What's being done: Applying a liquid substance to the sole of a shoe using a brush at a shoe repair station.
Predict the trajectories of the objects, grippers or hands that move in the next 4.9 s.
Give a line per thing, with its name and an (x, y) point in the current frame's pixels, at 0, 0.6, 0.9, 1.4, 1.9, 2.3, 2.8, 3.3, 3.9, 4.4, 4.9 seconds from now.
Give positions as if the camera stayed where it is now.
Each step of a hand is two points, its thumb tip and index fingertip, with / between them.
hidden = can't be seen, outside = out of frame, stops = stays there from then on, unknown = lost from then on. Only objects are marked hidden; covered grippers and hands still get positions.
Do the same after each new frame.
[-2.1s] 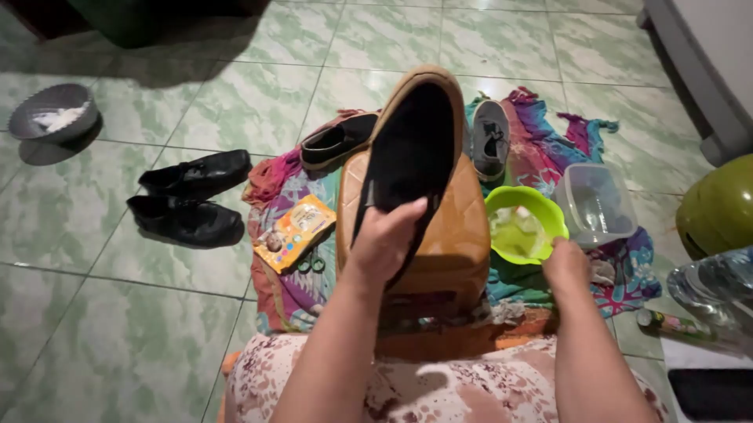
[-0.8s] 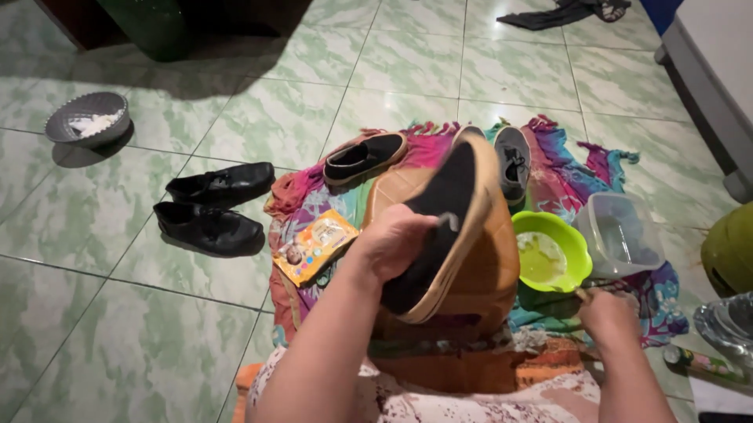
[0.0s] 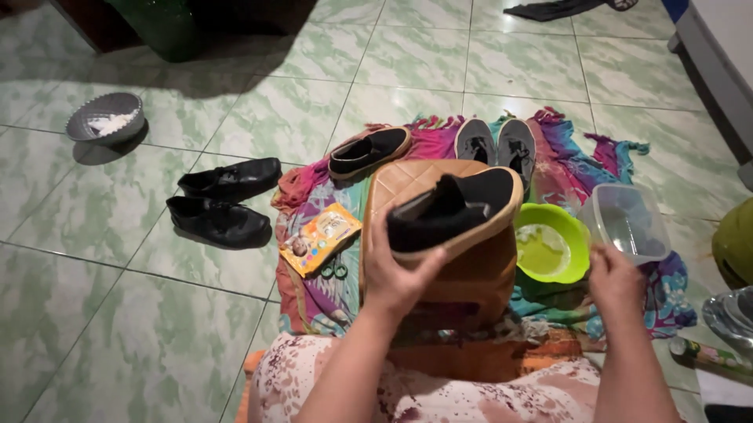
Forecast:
black slip-on shoe with tan sole: (455, 214) (435, 206) (434, 206) (433, 208) (429, 206) (429, 211) (430, 217) (425, 210) stops
toothbrush with red tip: (592, 239) (457, 235) (482, 221) (507, 211) (521, 204) (480, 225) (485, 245) (454, 253) (449, 247) (480, 225) (527, 207)
left hand: (439, 250)/(393, 204) (383, 220)/(367, 204) (382, 222)/(367, 205) (379, 223)/(364, 204) (374, 219)/(350, 211) (374, 222)/(354, 196) (373, 223)/(357, 205) (362, 214)/(350, 202) (362, 212)/(362, 205) (361, 212)/(361, 209) (370, 210)/(353, 200)
right hand: (596, 256)/(592, 247) (484, 262)/(480, 252) (509, 256)/(499, 250) (530, 245)/(525, 241) (543, 238)/(539, 232) (507, 258)/(496, 252) (515, 279)/(504, 276) (485, 282)/(480, 280) (477, 276)/(475, 268) (503, 259)/(495, 261) (546, 239)/(540, 240)

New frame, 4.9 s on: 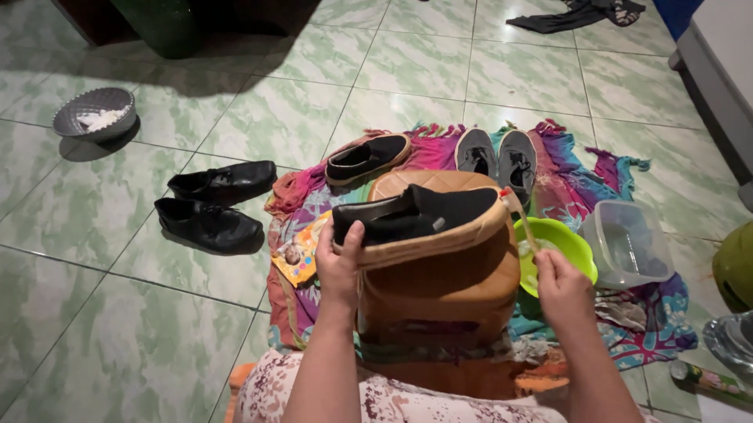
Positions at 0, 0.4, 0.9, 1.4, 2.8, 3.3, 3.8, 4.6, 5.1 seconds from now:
black slip-on shoe with tan sole: (419, 223) (424, 235) (427, 237) (416, 223) stops
toothbrush with red tip: (522, 221) (500, 252) (494, 253) (444, 267) (517, 223) (499, 226) (438, 256) (504, 230) (444, 255)
left hand: (361, 220)/(345, 208) (371, 233)/(357, 217) (374, 236)/(361, 220) (334, 219)/(354, 223) (342, 230)/(340, 224) (343, 226)/(326, 224) stops
right hand: (540, 254)/(534, 256) (531, 284)/(523, 281) (523, 284)/(516, 279) (474, 300)/(472, 298) (531, 255)/(529, 251) (520, 261)/(511, 261) (465, 288)/(466, 273) (526, 264)/(522, 257) (471, 288)/(471, 274)

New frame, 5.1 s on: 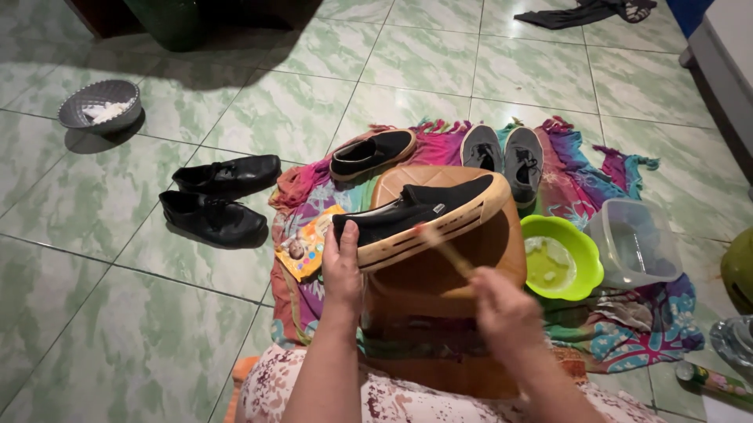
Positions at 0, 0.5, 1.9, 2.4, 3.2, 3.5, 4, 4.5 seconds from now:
black slip-on shoe with tan sole: (421, 217) (429, 227) (431, 226) (433, 232) (424, 222) stops
toothbrush with red tip: (449, 253) (461, 263) (479, 254) (435, 277) (521, 230) (422, 272) (446, 254) (511, 224)
left hand: (348, 223)/(329, 225) (360, 229)/(354, 213) (367, 230)/(353, 207) (378, 236)/(364, 212) (351, 224)/(352, 212) (349, 221)/(350, 213) (347, 219)/(348, 210) (351, 217)/(347, 208)
right hand: (476, 286)/(476, 272) (493, 298)/(487, 294) (507, 296)/(510, 277) (468, 313)/(470, 295) (540, 265)/(538, 268) (452, 304)/(453, 288) (472, 291)/(465, 279) (518, 264)/(519, 257)

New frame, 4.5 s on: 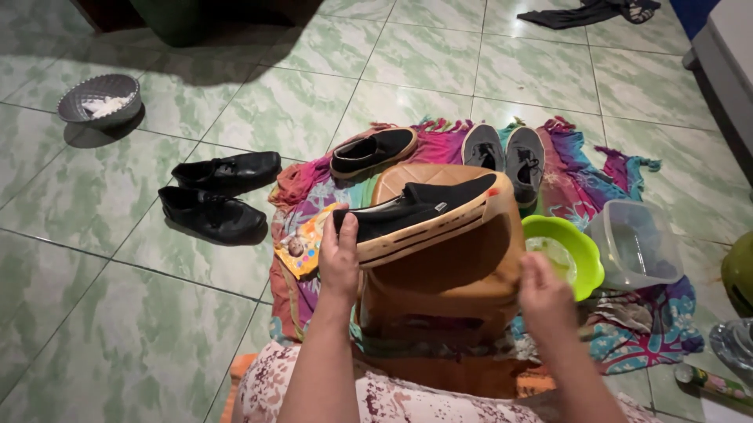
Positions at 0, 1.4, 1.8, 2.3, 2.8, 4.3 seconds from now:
black slip-on shoe with tan sole: (421, 216) (430, 235) (431, 236) (436, 236) (432, 225) (423, 217)
toothbrush with red tip: (511, 223) (526, 232) (524, 231) (516, 236) (482, 249) (417, 273)
left hand: (352, 213)/(347, 204) (371, 235)/(364, 208) (372, 237)/(365, 209) (383, 234)/(370, 202) (358, 221)/(357, 207) (344, 221)/(354, 219)
right hand: (517, 262)/(518, 256) (547, 267)/(544, 278) (547, 264)/(544, 273) (536, 271)/(530, 279) (508, 288)/(497, 294) (448, 308)/(451, 289)

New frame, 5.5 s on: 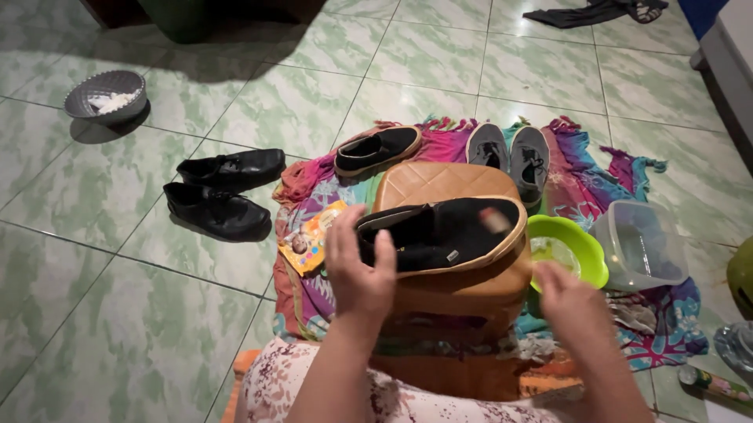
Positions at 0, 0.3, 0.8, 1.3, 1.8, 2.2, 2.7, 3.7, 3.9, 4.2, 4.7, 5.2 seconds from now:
black slip-on shoe with tan sole: (440, 237) (438, 237) (433, 219) (428, 237) (426, 240) (432, 239) (437, 238) (416, 231) (416, 233) (418, 234) (421, 241) (423, 241)
toothbrush with red tip: (514, 242) (490, 256) (485, 247) (504, 248) (528, 223) (512, 228) (512, 225) (451, 275) (502, 244) (488, 256) (466, 246) (446, 269)
left hand: (379, 233)/(365, 208) (457, 209)/(438, 210) (454, 197)/(452, 201) (426, 204)/(426, 218) (420, 217)/(467, 212) (429, 240)/(475, 236) (472, 257)/(480, 245) (404, 206)/(421, 223) (405, 207)/(432, 222) (412, 204)/(401, 238) (432, 215)/(430, 219) (410, 208)/(431, 243)
right hand: (539, 269)/(534, 266) (522, 291)/(512, 288) (507, 284)/(504, 269) (531, 282)/(522, 271) (551, 263)/(546, 254) (532, 266)/(532, 248) (536, 261)/(533, 247) (481, 305)/(478, 289) (532, 279)/(524, 264) (514, 293)/(505, 278) (489, 285)/(489, 270) (472, 303)/(470, 286)

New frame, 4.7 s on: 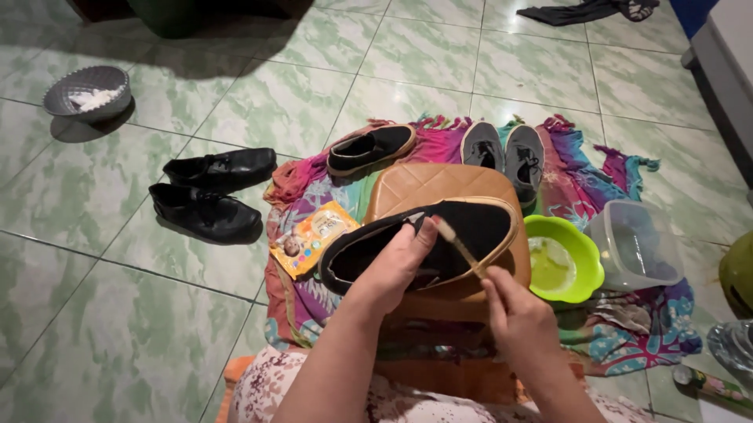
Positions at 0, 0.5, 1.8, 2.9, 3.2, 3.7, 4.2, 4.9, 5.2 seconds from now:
black slip-on shoe with tan sole: (418, 244) (420, 245) (413, 240) (454, 216) (455, 223) (453, 218) (448, 219) (434, 217) (438, 224)
toothbrush with red tip: (462, 249) (443, 273) (489, 247) (492, 247) (451, 269) (436, 275) (442, 269) (512, 220) (458, 253)
left hand: (430, 219)/(426, 221) (406, 211)/(428, 247) (410, 194)/(445, 204) (447, 268)/(428, 246) (407, 255)/(408, 238) (394, 229)/(392, 236) (372, 218)/(374, 233) (351, 211)/(346, 202) (348, 205)/(362, 203)
right hand: (486, 288)/(486, 273) (469, 308)/(467, 289) (508, 281)/(506, 278) (511, 284)/(507, 291) (478, 310)/(477, 309) (466, 313)/(468, 291) (472, 307)/(473, 286) (527, 261)/(528, 249) (483, 291)/(478, 284)

